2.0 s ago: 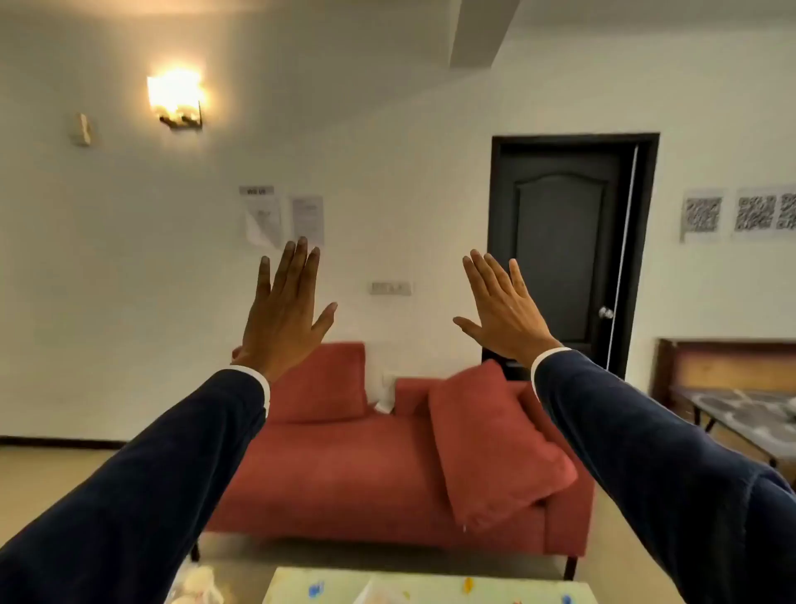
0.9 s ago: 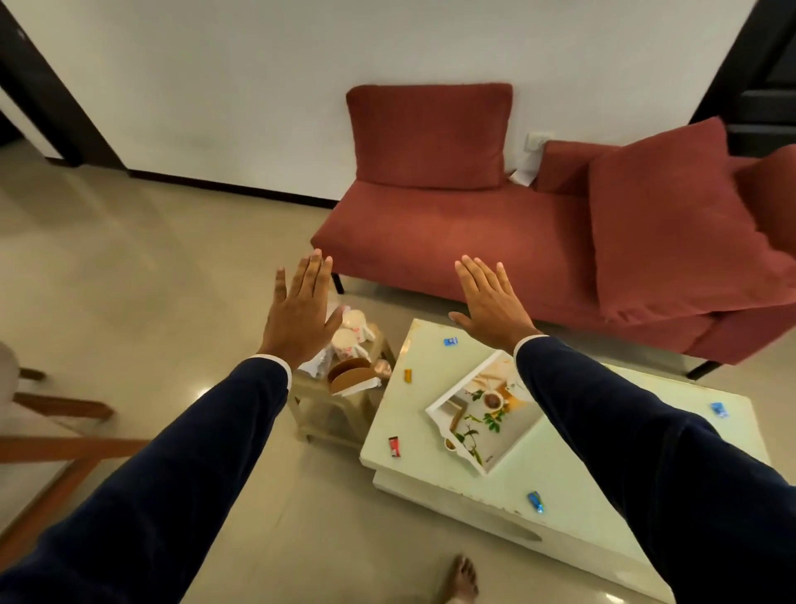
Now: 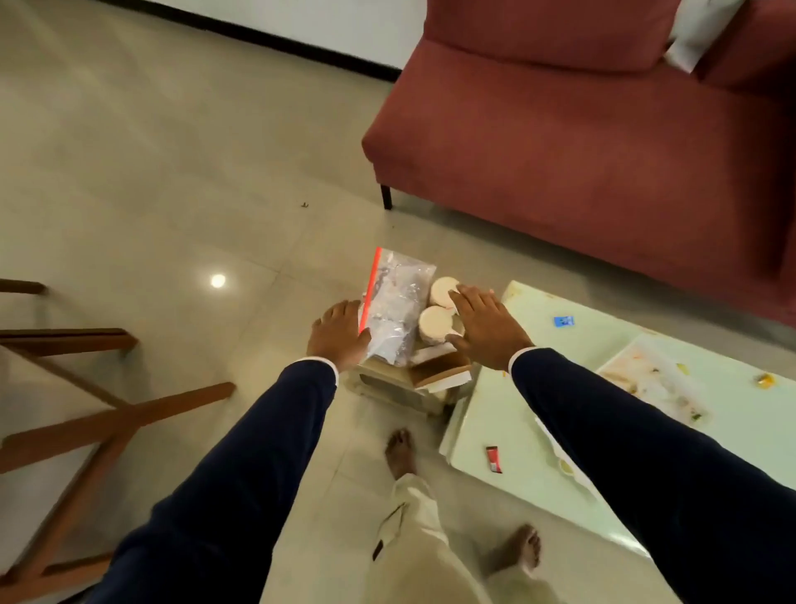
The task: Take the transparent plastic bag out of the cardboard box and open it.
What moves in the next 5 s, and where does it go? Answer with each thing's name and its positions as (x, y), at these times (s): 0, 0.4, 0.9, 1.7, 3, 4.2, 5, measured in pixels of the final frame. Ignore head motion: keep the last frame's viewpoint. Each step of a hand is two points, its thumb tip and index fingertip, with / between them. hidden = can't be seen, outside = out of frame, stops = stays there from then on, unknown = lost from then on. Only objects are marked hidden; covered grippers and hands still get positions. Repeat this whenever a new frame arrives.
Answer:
transparent zip bag with red seal: (396, 305) (400, 306) (398, 303) (409, 256) (702, 337) (733, 357) (731, 368)
left hand: (367, 329)/(357, 302) (364, 320)/(353, 305) (368, 311)/(364, 315) (393, 244)/(389, 247) outside outside outside
right hand: (447, 335)/(454, 293) (380, 331)/(398, 307) (372, 333)/(388, 311) (414, 246)/(432, 223) outside outside outside

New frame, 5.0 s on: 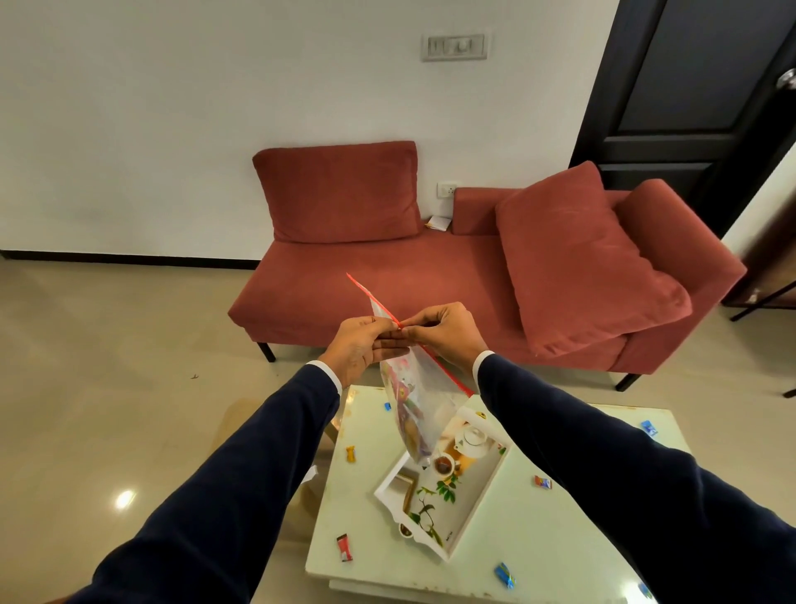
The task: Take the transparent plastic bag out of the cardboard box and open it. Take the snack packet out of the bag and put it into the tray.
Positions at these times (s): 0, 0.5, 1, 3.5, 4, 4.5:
transparent zip bag with red seal: (420, 386) (412, 391) (418, 389) (443, 263) (406, 275) (374, 285)
pink Tedhe Medhe snack packet: hidden hidden hidden (368, 252) (335, 271) (307, 287)
maroon Aloo Bhujia snack packet: hidden hidden hidden (388, 338) (365, 346) (346, 354)
left hand: (398, 330)/(403, 333) (400, 330)/(404, 336) (402, 324)/(406, 338) (358, 298)/(365, 300) unknown

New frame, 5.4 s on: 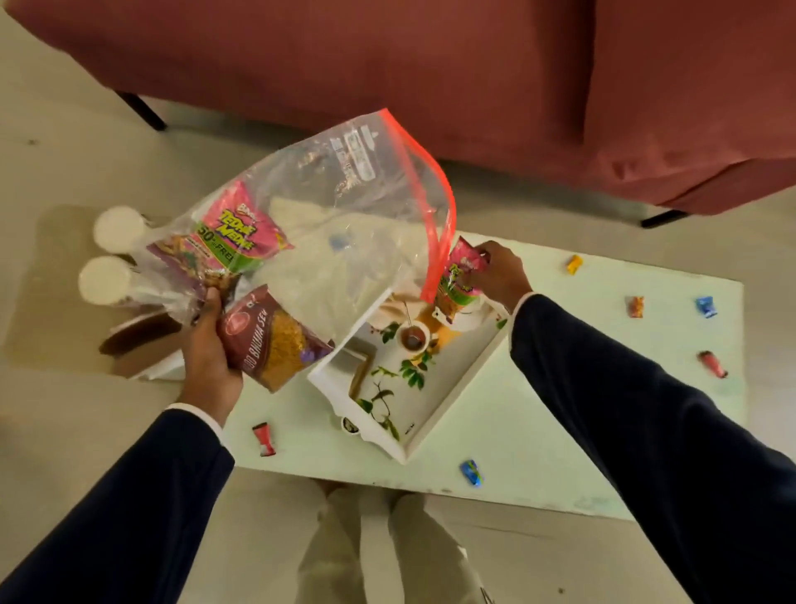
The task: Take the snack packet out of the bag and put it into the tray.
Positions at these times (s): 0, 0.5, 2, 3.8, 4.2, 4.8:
transparent zip bag with red seal: (317, 243) (334, 295) (358, 309) (422, 356) (401, 362) (397, 359)
pink Tedhe Medhe snack packet: (458, 276) (441, 269) stops
pink Tedhe Medhe snack packet: (224, 239) (251, 285) (490, 291) (500, 290) stops
maroon Aloo Bhujia snack packet: (270, 339) (285, 378) (306, 376) (336, 405) (318, 410) (307, 396)
dark salted peanuts packet: hidden hidden hidden hidden (320, 349) (310, 337)
left hand: (219, 293)/(225, 285) (241, 334)/(258, 324) (263, 323)/(280, 320) (319, 351)/(337, 355) (306, 362)/(315, 362) (272, 346)/(310, 343)
right hand: (456, 281)/(472, 260) (450, 258)/(471, 242) (484, 309)/(489, 283) unknown

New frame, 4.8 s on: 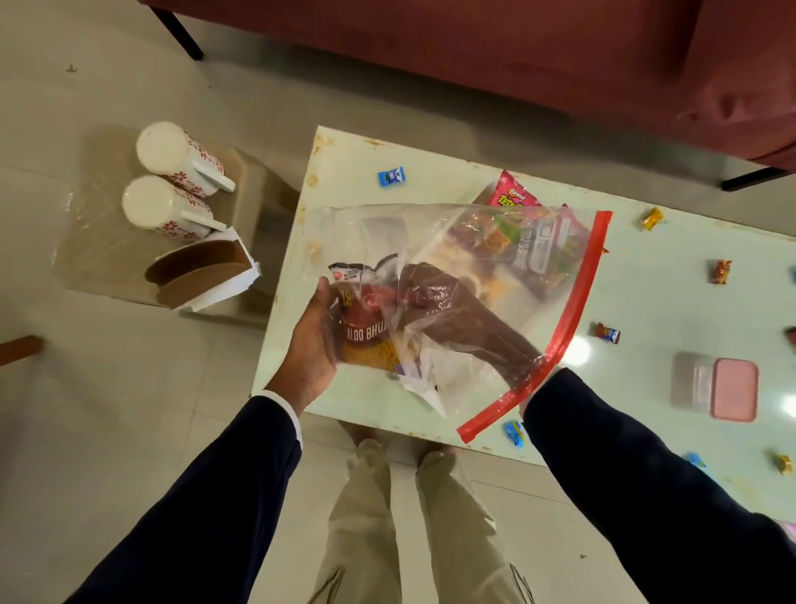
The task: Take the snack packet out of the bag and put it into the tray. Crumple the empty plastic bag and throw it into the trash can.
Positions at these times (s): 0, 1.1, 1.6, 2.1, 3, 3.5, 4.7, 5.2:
transparent zip bag with red seal: (454, 305) (363, 260) (385, 267) (387, 282) (410, 342) (345, 273) (335, 294) (399, 277)
maroon Aloo Bhujia snack packet: (369, 326) (527, 280) (534, 280) stops
dark salted peanuts packet: (361, 274) (301, 272) (317, 275) (315, 278) (349, 340) (441, 266) (480, 247) (480, 247)
left hand: (321, 280)/(359, 282) (280, 256)/(293, 246) (298, 259)/(314, 246) (295, 255)/(317, 245) (337, 293)/(350, 302) (248, 264)/(259, 255) (240, 247)/(264, 251) (262, 269)/(272, 249)
right hand: (494, 337)/(473, 326) (543, 276)/(543, 271) (544, 265)/(541, 250) (476, 283)/(461, 289) (434, 333)/(444, 317) (465, 275)/(460, 246) (426, 287)/(401, 308) (542, 262)/(538, 252)

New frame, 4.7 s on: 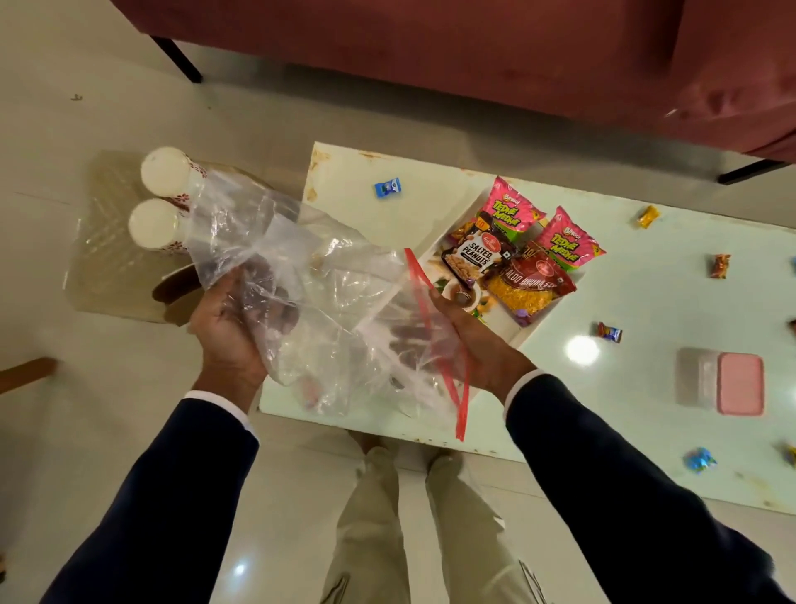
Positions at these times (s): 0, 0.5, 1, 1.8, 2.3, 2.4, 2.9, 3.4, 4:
transparent zip bag with red seal: (336, 305) (391, 296) outside outside outside outside outside outside outside
left hand: (243, 265)/(266, 267) (264, 285)/(273, 266) (501, 307)/(585, 276) outside outside outside outside outside outside
right hand: (425, 295)/(402, 316) (535, 266)/(531, 257) (495, 510)/(631, 222) outside outside outside outside outside outside

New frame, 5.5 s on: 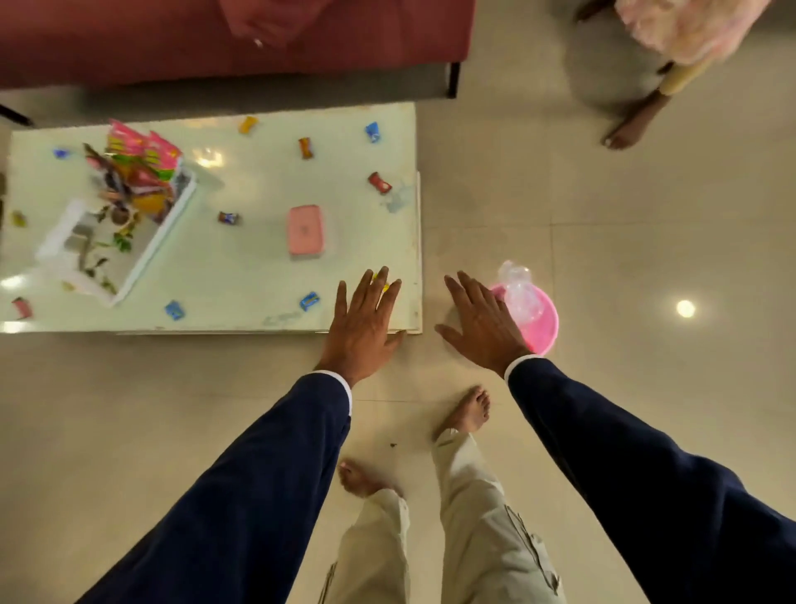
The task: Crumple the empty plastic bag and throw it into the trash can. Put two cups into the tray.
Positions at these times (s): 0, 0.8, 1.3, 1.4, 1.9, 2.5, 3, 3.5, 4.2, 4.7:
white mug with red flowers: outside outside outside outside outside outside outside outside (105, 218) (115, 219)
white mug with red flowers: outside outside outside outside outside outside outside outside (80, 205) (87, 203)
left hand: (402, 330)/(393, 278) outside outside outside outside outside outside outside (71, 228)/(92, 192) (78, 225)/(98, 189)
right hand: (438, 324)/(452, 276) outside outside outside outside outside outside outside (84, 228)/(113, 205) (92, 227)/(125, 211)

